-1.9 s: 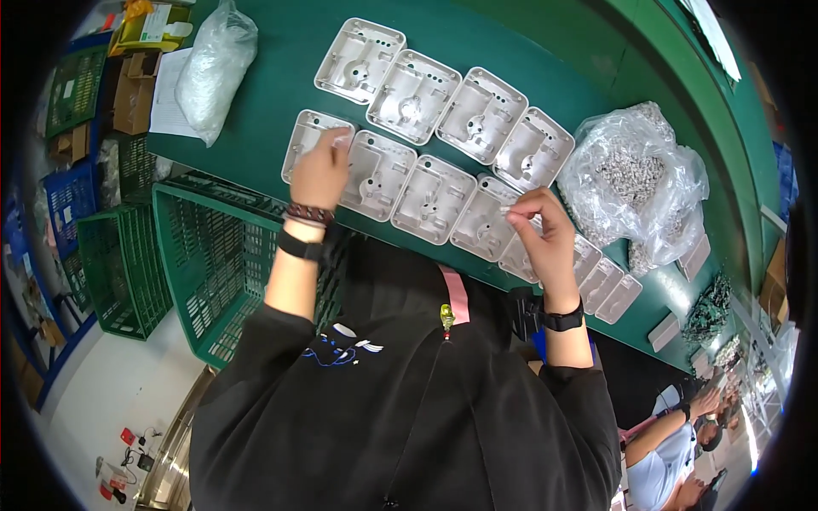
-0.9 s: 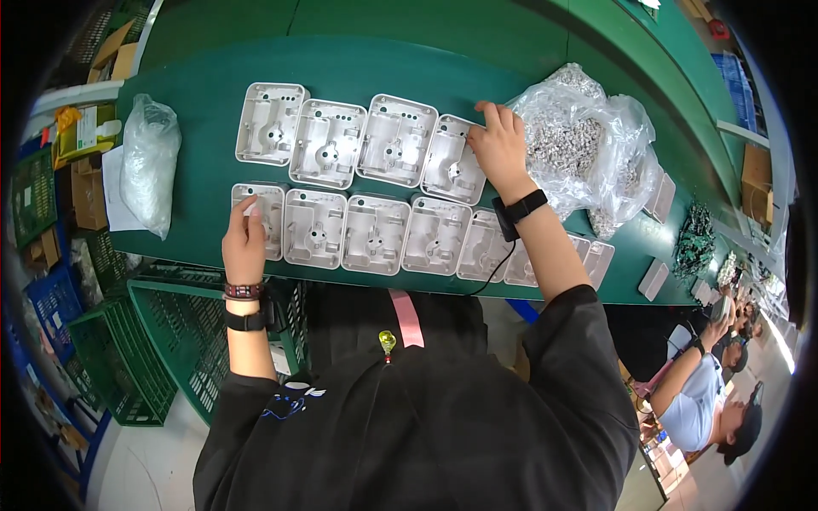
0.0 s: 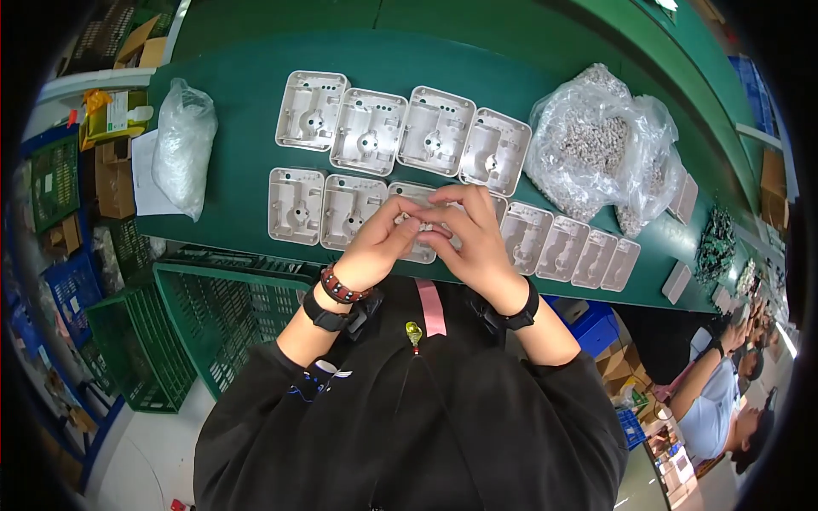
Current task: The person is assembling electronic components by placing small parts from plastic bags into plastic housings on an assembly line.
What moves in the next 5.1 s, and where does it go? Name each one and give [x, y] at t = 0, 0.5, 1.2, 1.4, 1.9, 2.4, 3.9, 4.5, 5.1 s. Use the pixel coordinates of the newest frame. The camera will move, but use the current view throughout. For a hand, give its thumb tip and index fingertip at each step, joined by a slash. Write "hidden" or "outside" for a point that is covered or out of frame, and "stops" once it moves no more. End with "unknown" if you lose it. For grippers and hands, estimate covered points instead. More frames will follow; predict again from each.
handful of small white plastic parts: [423, 226] [422, 229] [346, 202] [339, 199] [367, 197] [355, 220] [316, 197] [311, 196] hidden
left hand: [411, 217]/[424, 215] [422, 237]/[423, 228] [355, 206]/[354, 200] [348, 200]/[354, 193] [364, 206]/[372, 193] [362, 226]/[359, 219] [322, 200]/[319, 175] [314, 195]/[321, 197] [275, 184]/[287, 203]
right hand: [429, 233]/[428, 214] [433, 239]/[436, 227] [459, 117]/[460, 113] [455, 116]/[456, 111] [459, 150]/[456, 130] [370, 226]/[370, 218] [400, 123]/[400, 109] [324, 202]/[313, 190] [322, 150]/[321, 138]

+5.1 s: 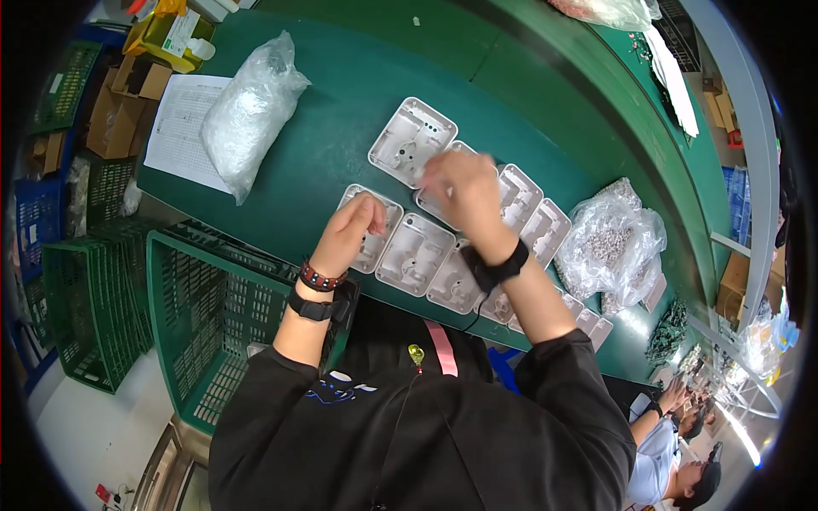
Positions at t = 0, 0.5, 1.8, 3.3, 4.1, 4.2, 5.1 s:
handful of small white plastic buttons: hidden hidden hidden [636, 306] [606, 370] [610, 368] [602, 366]
left hand: [375, 204]/[378, 228] [346, 211]/[351, 228] [384, 121]/[387, 107] [634, 297]/[637, 303] [626, 348]/[628, 356] [629, 346]/[631, 354] [612, 360]/[608, 361]
right hand: [426, 188]/[432, 178] [437, 129]/[440, 123] [610, 305]/[613, 301] [647, 308]/[644, 299] [634, 404]/[638, 378] [637, 403]/[642, 377] [614, 370]/[614, 345]

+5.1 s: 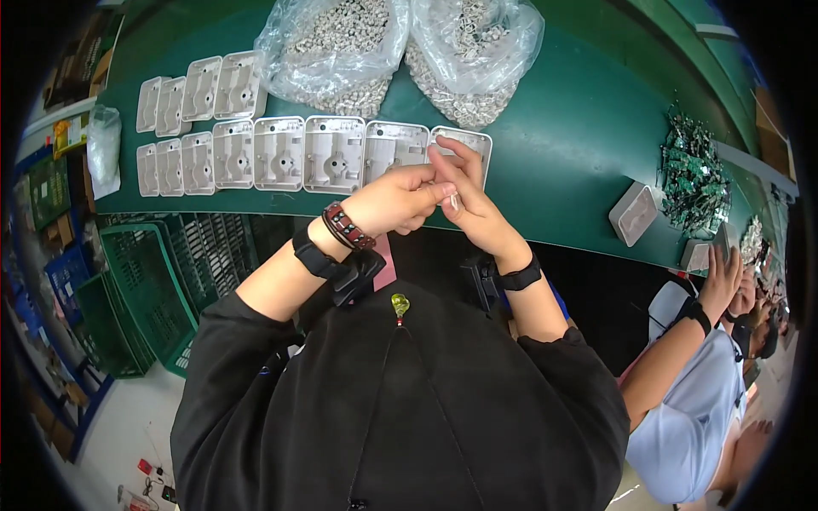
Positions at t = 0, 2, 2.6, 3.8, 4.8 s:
handful of small white plastic buttons: [432, 201] [389, 185] hidden [315, 176] [295, 177]
left hand: [450, 181]/[455, 189] [393, 140]/[416, 166] [384, 161]/[379, 165] [305, 140]/[330, 161] [313, 182]/[321, 155]
right hand: [444, 198]/[432, 150] [410, 165]/[410, 158] [411, 148]/[411, 143] [320, 167]/[315, 158] [350, 131]/[344, 124]

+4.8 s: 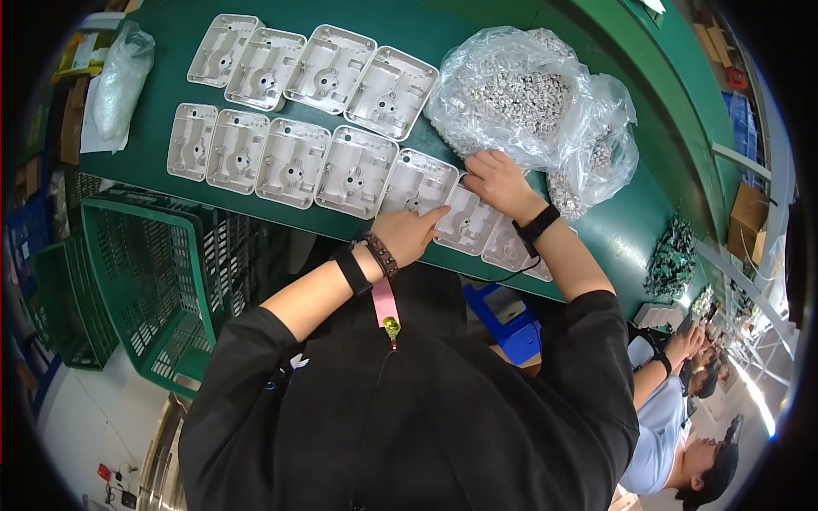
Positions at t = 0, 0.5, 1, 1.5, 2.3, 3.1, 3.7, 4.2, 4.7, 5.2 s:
handful of small white plastic buttons: [436, 230] [426, 227] hidden hidden [329, 183] [326, 184] hidden hidden [280, 174] [274, 174]
left hand: [433, 231]/[446, 206] [434, 196]/[444, 196] [394, 214]/[391, 215] [376, 211]/[378, 197] [346, 127]/[371, 148] [336, 156]/[338, 178] [331, 178]/[340, 160] [315, 150]/[327, 150] [282, 122]/[293, 133] [274, 145]/[284, 161]
right hand: [476, 190]/[474, 183] [455, 218]/[456, 203] [394, 231]/[401, 224] [435, 171]/[435, 167] [352, 192]/[353, 171] [356, 165]/[357, 159] [366, 143]/[365, 140] [371, 133]/[362, 123] [290, 187]/[279, 175] [289, 180]/[287, 162]

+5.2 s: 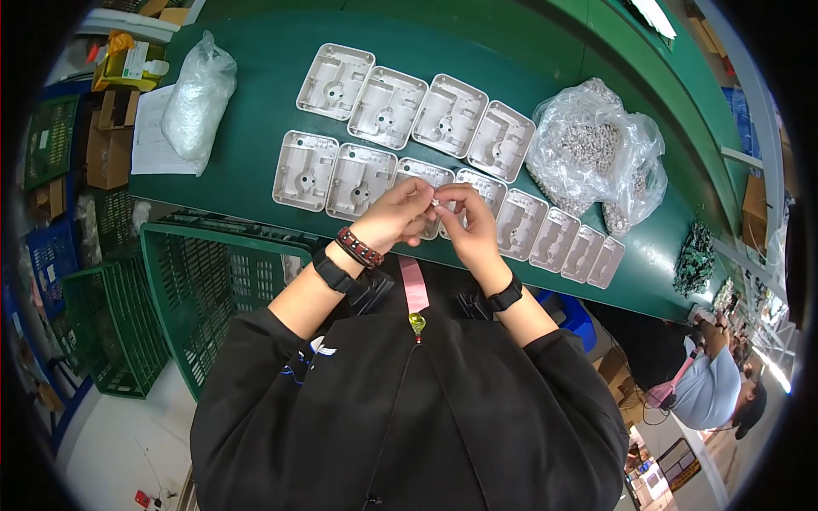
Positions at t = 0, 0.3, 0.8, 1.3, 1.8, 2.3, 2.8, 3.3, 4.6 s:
left hand: [426, 185]/[431, 200] [425, 209]/[416, 216] [403, 188]/[396, 200] [400, 203]/[388, 192] [393, 198]/[382, 188] [394, 200]/[386, 194] [391, 196]/[384, 192] [422, 202]/[419, 209] [379, 173]/[386, 179]
right hand: [436, 216]/[437, 201] [428, 215]/[427, 204] [404, 201]/[403, 194] [422, 173]/[419, 170] [432, 173]/[424, 167] [436, 177]/[429, 170] [428, 174]/[424, 170] [425, 199]/[422, 191] [435, 164]/[423, 159]

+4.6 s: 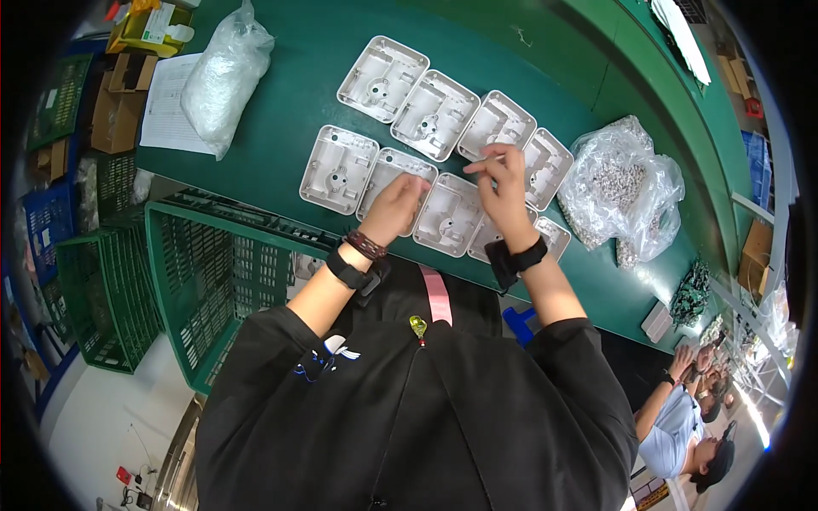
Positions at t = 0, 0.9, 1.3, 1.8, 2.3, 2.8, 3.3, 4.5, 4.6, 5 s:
handful of small white plastic buttons: hidden hidden hidden hidden hidden [355, 190] [371, 199] hidden hidden hidden
left hand: [418, 183]/[423, 189] [395, 172]/[421, 188] [388, 191]/[400, 193] [375, 189]/[366, 172] [376, 190]/[369, 176] [348, 160]/[370, 161] [355, 168]/[392, 179] [322, 164]/[319, 154] [321, 163]/[318, 155] [315, 165]/[313, 154]
right hand: [475, 183]/[465, 176] [417, 205]/[416, 196] [401, 194]/[402, 185] [405, 164]/[401, 160] [406, 165]/[400, 160] [405, 169]/[392, 155] [377, 211]/[374, 200] [344, 140]/[347, 137] [346, 142]/[347, 137] [403, 132]/[390, 123]

